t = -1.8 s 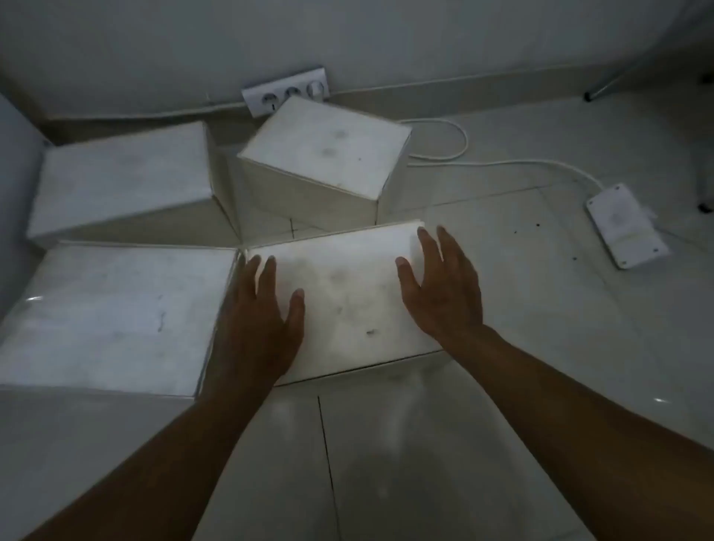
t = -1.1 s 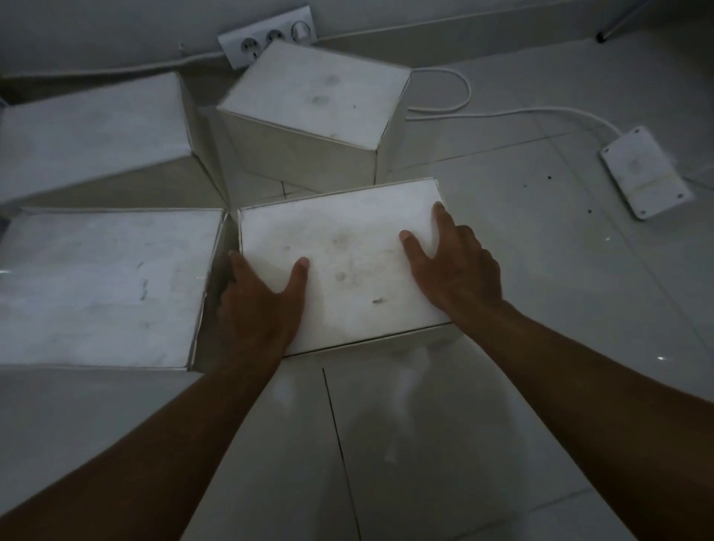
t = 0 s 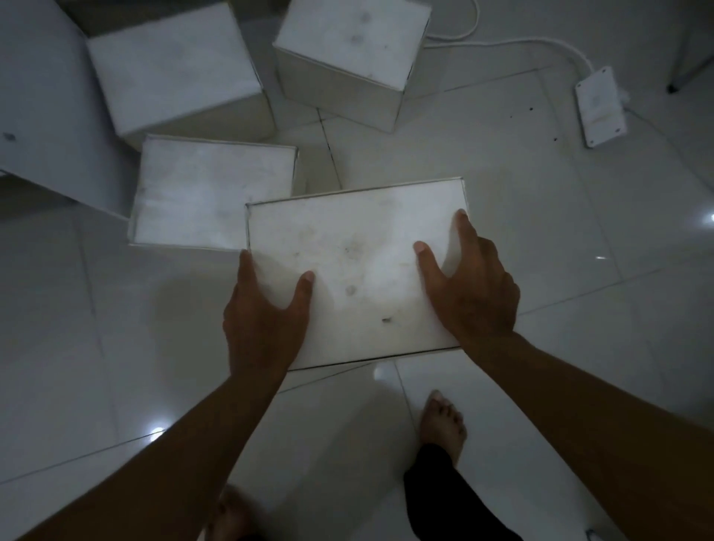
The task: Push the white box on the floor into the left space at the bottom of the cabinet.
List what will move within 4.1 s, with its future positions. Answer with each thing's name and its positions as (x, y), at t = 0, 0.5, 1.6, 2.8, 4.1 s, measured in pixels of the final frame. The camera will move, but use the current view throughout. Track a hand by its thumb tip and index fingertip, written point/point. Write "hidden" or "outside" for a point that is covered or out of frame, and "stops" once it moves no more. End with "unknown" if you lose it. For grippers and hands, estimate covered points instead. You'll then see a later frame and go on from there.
white cardboard box: (359, 272) (155, 372) (54, 355) (57, 318) (46, 241)
left hand: (308, 270)/(243, 247) (82, 373)/(14, 333) outside (6, 363)/outside (39, 312)/(28, 274)
right hand: (423, 247)/(465, 213) (242, 344)/(307, 295) (88, 339)/(129, 304) (87, 324)/(125, 291) (91, 298)/(74, 265)

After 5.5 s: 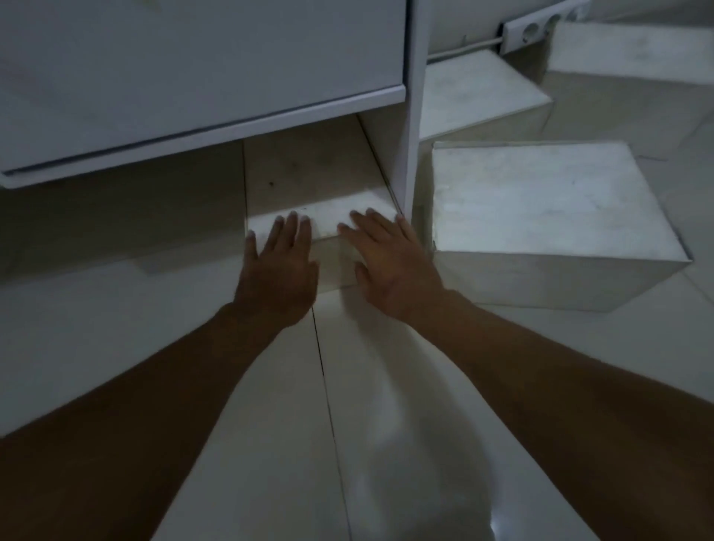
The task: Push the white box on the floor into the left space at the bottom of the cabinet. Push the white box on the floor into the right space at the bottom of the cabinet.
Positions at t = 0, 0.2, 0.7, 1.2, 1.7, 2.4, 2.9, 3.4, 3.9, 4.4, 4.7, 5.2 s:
white cardboard box: (552, 218) (552, 218) (552, 218) (540, 212) (548, 233) (549, 315) (287, 346) (108, 433) (93, 450) (103, 457) (125, 444) (137, 416)
left hand: (315, 255)/(303, 212) (361, 280)/(352, 251) (528, 221)/(500, 192) (495, 197)/(430, 195) (512, 222)/(433, 220) (469, 304)/(348, 265) (186, 351)/(81, 330) outside (9, 477)/outside (66, 522)/(14, 437) outside/(101, 466) (38, 517)/(63, 423)
right hand: (358, 260)/(345, 220) (418, 264)/(409, 236) (630, 217)/(641, 186) (579, 202)/(657, 173) (600, 224)/(686, 199) (652, 331)/outside (358, 366)/(538, 286) (147, 439)/(308, 334) (118, 450)/(230, 372) (137, 415)/(190, 346) (125, 375)/(154, 312) (161, 378)/(227, 318)

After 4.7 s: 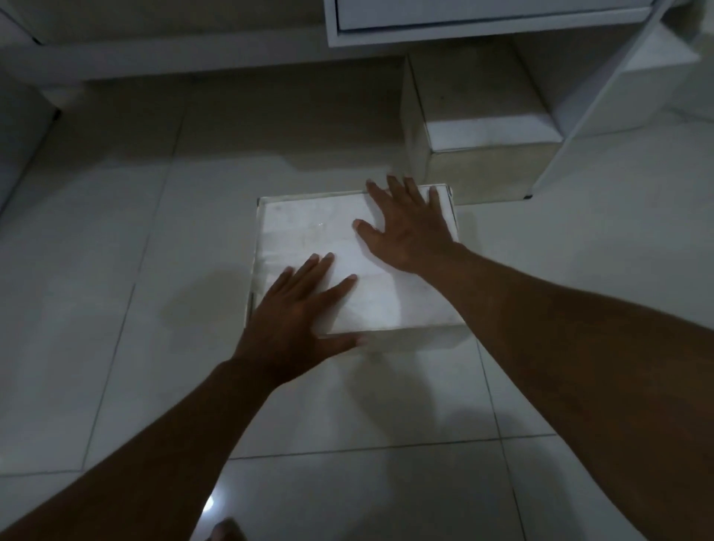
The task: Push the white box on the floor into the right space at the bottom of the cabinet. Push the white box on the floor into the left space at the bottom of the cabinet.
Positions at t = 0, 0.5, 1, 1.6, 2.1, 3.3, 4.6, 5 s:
white cardboard box: (355, 265) (360, 249) (362, 248) (385, 239) (386, 195) (372, 111) (498, 47) hidden
left hand: (361, 340)/(351, 272) (318, 292)/(313, 242) (332, 257)/(279, 228) (393, 332)/(385, 252) (378, 268)/(352, 217) (371, 162)/(346, 126) outside outside
right hand: (357, 217)/(371, 177) (385, 223)/(425, 192) (400, 237)/(449, 205) (429, 314)/(431, 251) (411, 266)/(413, 212) (404, 171)/(455, 129) outside outside

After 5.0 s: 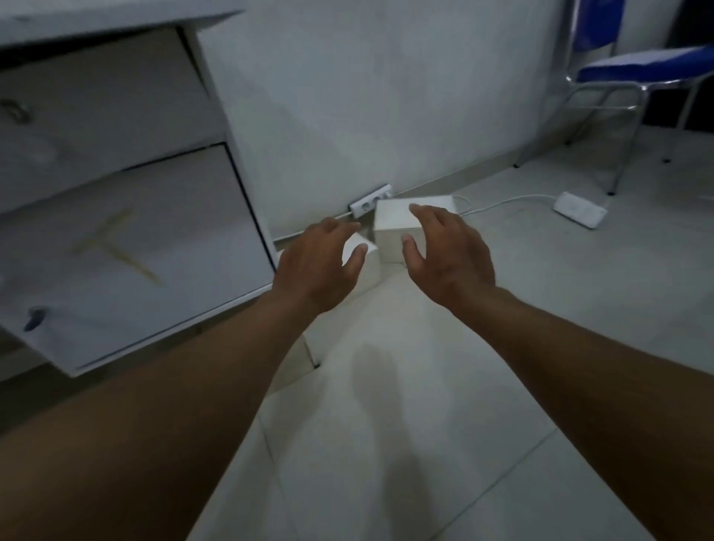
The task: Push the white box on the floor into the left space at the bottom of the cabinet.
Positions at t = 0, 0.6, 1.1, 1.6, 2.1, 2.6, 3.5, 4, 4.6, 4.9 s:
white cardboard box: (402, 223) (402, 223) (402, 223) (412, 232) (410, 238) (422, 212) (437, 187) (420, 239) (229, 336) (132, 396)
left hand: (364, 243)/(357, 221) (387, 188)/(381, 176) (405, 180)/(397, 176) (402, 200)/(393, 197) (400, 211)/(375, 216) (410, 192)/(385, 191) (406, 167)/(364, 165) (385, 244)/(319, 227) (81, 443)/outside outside
right hand: (409, 238)/(418, 207) (436, 178)/(450, 158) (441, 175)/(449, 164) (432, 198)/(444, 191) (434, 206)/(454, 202) (448, 188)/(472, 179) (479, 165)/(528, 146) (491, 245)/(553, 218) (258, 383)/(335, 319) (94, 470)/(197, 384)

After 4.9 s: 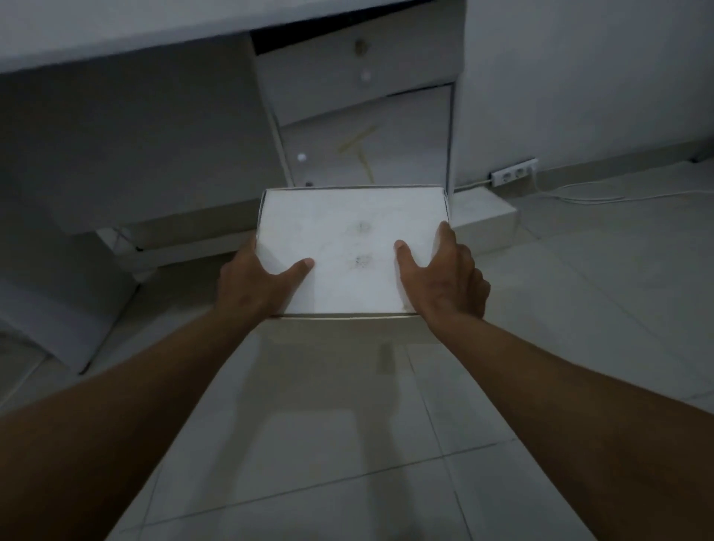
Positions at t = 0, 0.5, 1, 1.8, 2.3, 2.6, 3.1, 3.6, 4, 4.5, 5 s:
white cardboard box: (354, 251) (266, 335) (236, 385) (242, 388) (252, 368) (249, 369) (245, 365) (251, 327) (251, 307) (257, 287) (257, 280)
left hand: (309, 256)/(265, 242) (228, 343)/(191, 334) (203, 390)/(171, 384) (233, 442)/(244, 383) (215, 400)/(225, 359) (223, 378)/(201, 359) (250, 436)/(247, 372) (250, 375)/(248, 331) (260, 341)/(246, 311) (260, 320)/(249, 290) (260, 311)/(250, 282)
right hand: (402, 239)/(447, 218) (300, 323)/(337, 301) (265, 369)/(301, 346) (250, 358)/(263, 333) (270, 353)/(295, 330) (270, 358)/(301, 339) (261, 412)/(277, 365) (269, 363)/(275, 332) (278, 337)/(274, 314) (275, 314)/(302, 273) (275, 303)/(304, 274)

